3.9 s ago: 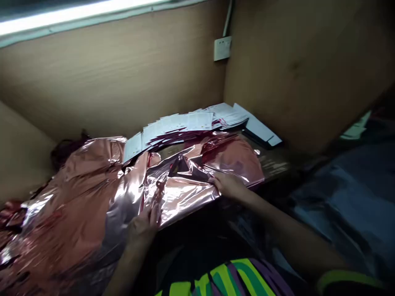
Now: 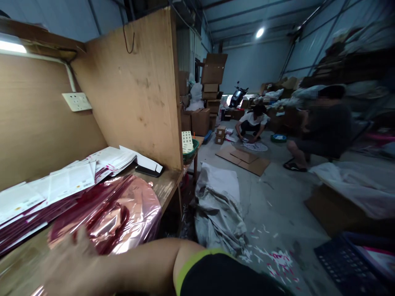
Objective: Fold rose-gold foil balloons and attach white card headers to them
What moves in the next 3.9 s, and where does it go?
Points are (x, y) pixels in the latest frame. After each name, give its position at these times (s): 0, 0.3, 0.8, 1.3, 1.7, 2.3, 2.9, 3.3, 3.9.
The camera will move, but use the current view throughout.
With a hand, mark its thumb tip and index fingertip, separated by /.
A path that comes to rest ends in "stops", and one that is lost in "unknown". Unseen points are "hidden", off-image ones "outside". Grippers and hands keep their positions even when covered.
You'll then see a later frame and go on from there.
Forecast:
rose-gold foil balloon: hidden (77, 287) outside outside outside outside outside outside outside

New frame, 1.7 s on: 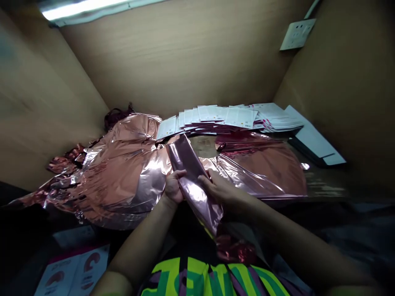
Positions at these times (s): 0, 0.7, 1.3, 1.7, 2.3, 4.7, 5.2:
rose-gold foil balloon: (194, 183) (205, 177) (209, 182) (208, 184) (202, 171) hidden (303, 108)
left hand: (188, 170)/(192, 167) (193, 150)/(187, 141) (202, 191)/(210, 175) (204, 198)/(207, 185) (200, 189)/(200, 197) unknown
right hand: (198, 176)/(198, 180) (206, 166)/(205, 167) (214, 182)/(212, 179) (224, 199)/(212, 190) (209, 182)/(222, 192) unknown

